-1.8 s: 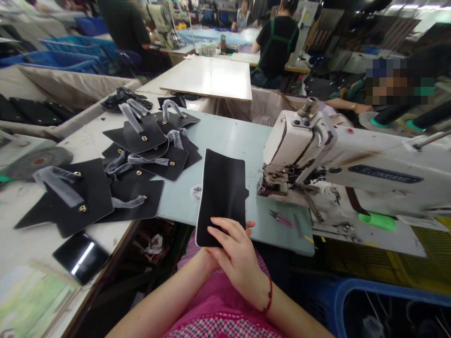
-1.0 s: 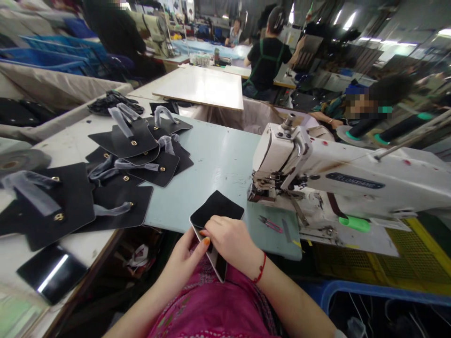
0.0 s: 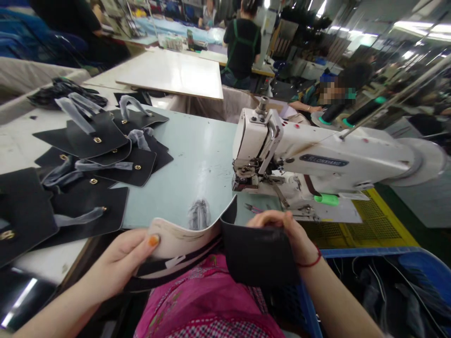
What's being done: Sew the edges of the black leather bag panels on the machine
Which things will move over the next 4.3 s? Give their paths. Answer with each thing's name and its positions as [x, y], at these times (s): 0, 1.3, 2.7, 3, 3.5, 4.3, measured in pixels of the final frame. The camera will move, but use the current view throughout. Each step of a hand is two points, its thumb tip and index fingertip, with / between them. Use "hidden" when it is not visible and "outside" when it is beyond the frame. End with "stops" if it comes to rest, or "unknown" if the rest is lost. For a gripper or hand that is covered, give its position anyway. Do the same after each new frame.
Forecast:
black leather bag panel with wrapped handle: [224, 242] [205, 264] [203, 243] [201, 244] [198, 250] [202, 219]
left hand: [156, 240]/[163, 246] [173, 246]/[169, 243] [194, 238]/[196, 244] [195, 242]/[196, 249] [182, 234]/[190, 235] [197, 252]/[196, 239]
right hand: [276, 211]/[250, 222] [230, 237]/[222, 234] [206, 226]/[197, 228] [203, 227]/[196, 231] [214, 229]/[209, 234] [216, 234]/[214, 235]

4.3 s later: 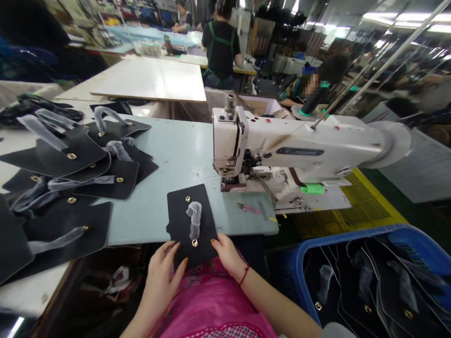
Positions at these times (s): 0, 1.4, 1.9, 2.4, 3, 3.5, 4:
black leather bag panel with wrapped handle: [192, 223] [212, 169] [213, 168] [214, 166] [209, 164] [207, 160] [198, 164]
left hand: [188, 258]/[187, 245] [211, 178]/[209, 178] [211, 184]/[210, 182] [212, 182]/[210, 180] [211, 177]/[209, 179] [210, 178]/[208, 179] [210, 184]/[208, 183]
right hand: [206, 237]/[206, 239] [221, 184]/[214, 195] [220, 185]/[215, 194] [220, 184]/[215, 196] [218, 180]/[210, 189] [216, 181]/[208, 189] [218, 182]/[214, 194]

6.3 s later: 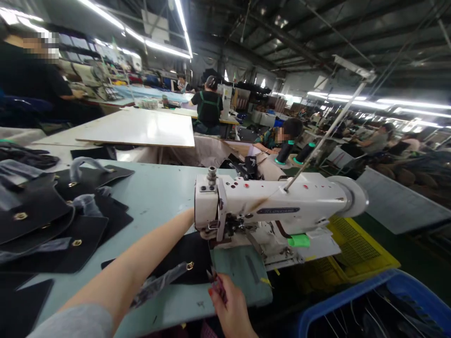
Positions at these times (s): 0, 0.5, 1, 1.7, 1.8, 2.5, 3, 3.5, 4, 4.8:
black leather bag panel with wrapped handle: [173, 263] [173, 263] [173, 263] [167, 260] [165, 262] [159, 273] [160, 262] [161, 257] [165, 263] [165, 262]
black leather bag panel with wrapped handle: hidden [114, 197] [201, 162] hidden hidden hidden hidden hidden hidden hidden
pink thread snips: [218, 284] [189, 238] [229, 278] [234, 269] stops
right hand: [213, 291]/[211, 281] [189, 243]/[191, 245] [225, 280]/[222, 277] [203, 253]/[207, 269] [203, 255]/[206, 270] [205, 255]/[209, 270] [204, 246]/[209, 261] [205, 266]/[201, 275] [204, 266]/[200, 279] [203, 266]/[199, 283]

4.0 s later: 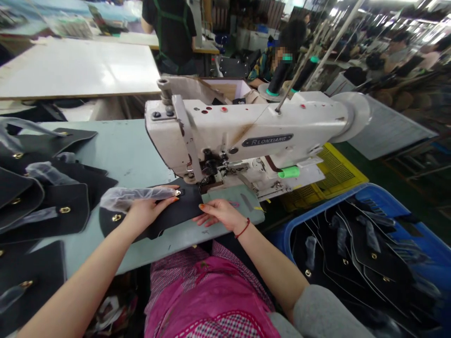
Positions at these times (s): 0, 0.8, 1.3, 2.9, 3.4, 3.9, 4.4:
black leather bag panel with wrapped handle: [151, 209] [153, 209] [141, 207] [155, 192] [150, 198] stops
right hand: [199, 206]/[199, 216] [198, 206]/[199, 219] [201, 208]/[206, 221] [193, 186]/[197, 201] [193, 186]/[196, 199] [194, 188]/[197, 199] [211, 209]/[210, 217]

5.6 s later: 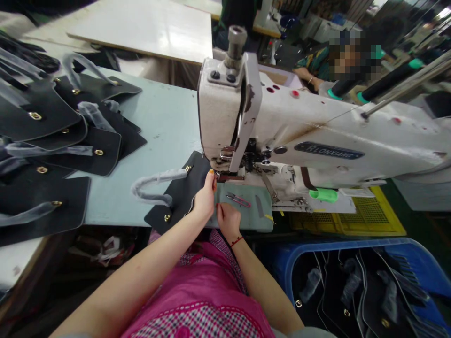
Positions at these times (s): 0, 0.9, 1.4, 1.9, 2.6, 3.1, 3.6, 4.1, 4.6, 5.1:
black leather bag panel with wrapped handle: [182, 195] [183, 204] [206, 212] [199, 207] [202, 222] [203, 227] [203, 211] [205, 197] [202, 186] [200, 182]
left hand: [212, 171]/[215, 181] [216, 170]/[226, 164] unknown
right hand: [219, 206]/[216, 210] [208, 173]/[203, 186] [212, 176]/[216, 189] [213, 208]/[215, 215] [211, 212]/[209, 215] [212, 212]/[210, 215] [211, 198]/[210, 200] [211, 184]/[210, 188] [211, 177]/[210, 186] [219, 174]/[216, 185]

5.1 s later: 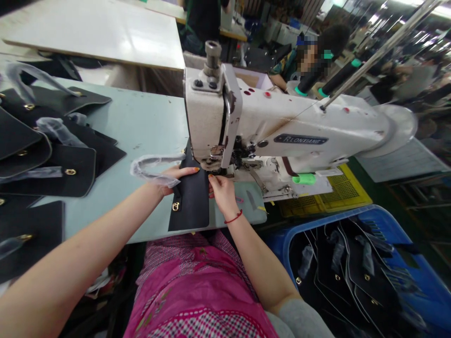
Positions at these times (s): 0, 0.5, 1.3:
black leather bag panel with wrapped handle: [192, 186] [183, 183] [183, 182]
left hand: [199, 172]/[201, 172] [197, 167]/[202, 162] [196, 168]/[203, 159]

